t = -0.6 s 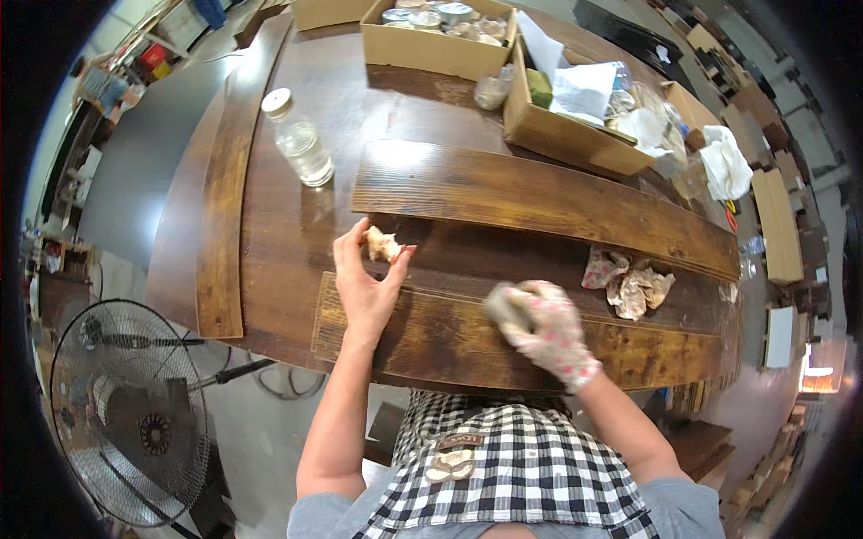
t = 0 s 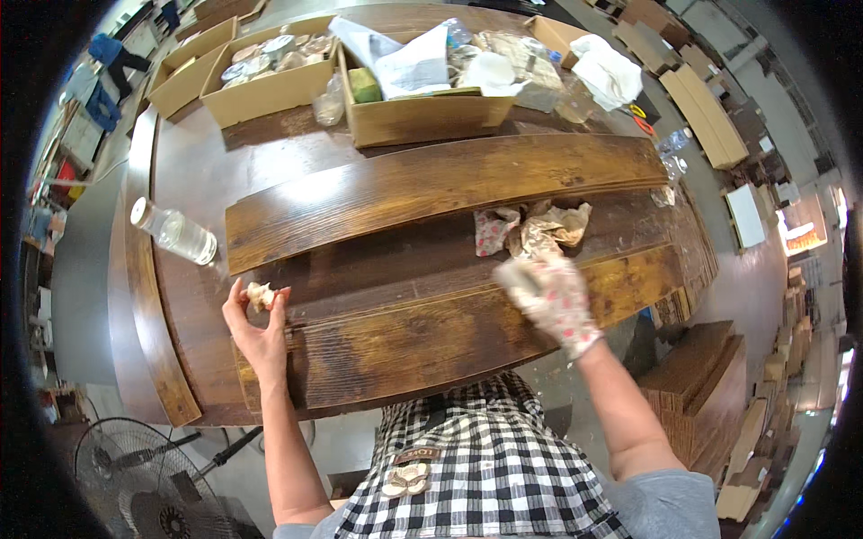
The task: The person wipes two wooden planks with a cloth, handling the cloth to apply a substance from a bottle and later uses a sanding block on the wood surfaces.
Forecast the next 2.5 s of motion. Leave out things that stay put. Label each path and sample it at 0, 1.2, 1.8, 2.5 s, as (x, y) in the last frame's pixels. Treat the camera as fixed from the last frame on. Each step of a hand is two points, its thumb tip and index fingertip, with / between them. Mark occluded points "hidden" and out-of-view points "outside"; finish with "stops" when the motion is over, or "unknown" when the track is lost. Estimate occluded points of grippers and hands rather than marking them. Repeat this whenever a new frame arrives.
gray sanding block: (516, 278) (674, 236) (673, 197) (680, 189)
small stained cloth wad: (260, 296) (419, 263) (401, 269) (418, 260)
left hand: (275, 298)/(238, 281) (435, 268)/(400, 245) (415, 277)/(385, 253) (435, 269)/(398, 246)
right hand: (506, 281)/(516, 285) (664, 238)/(664, 237) (666, 205)/(674, 194) (582, 331)/(565, 288)

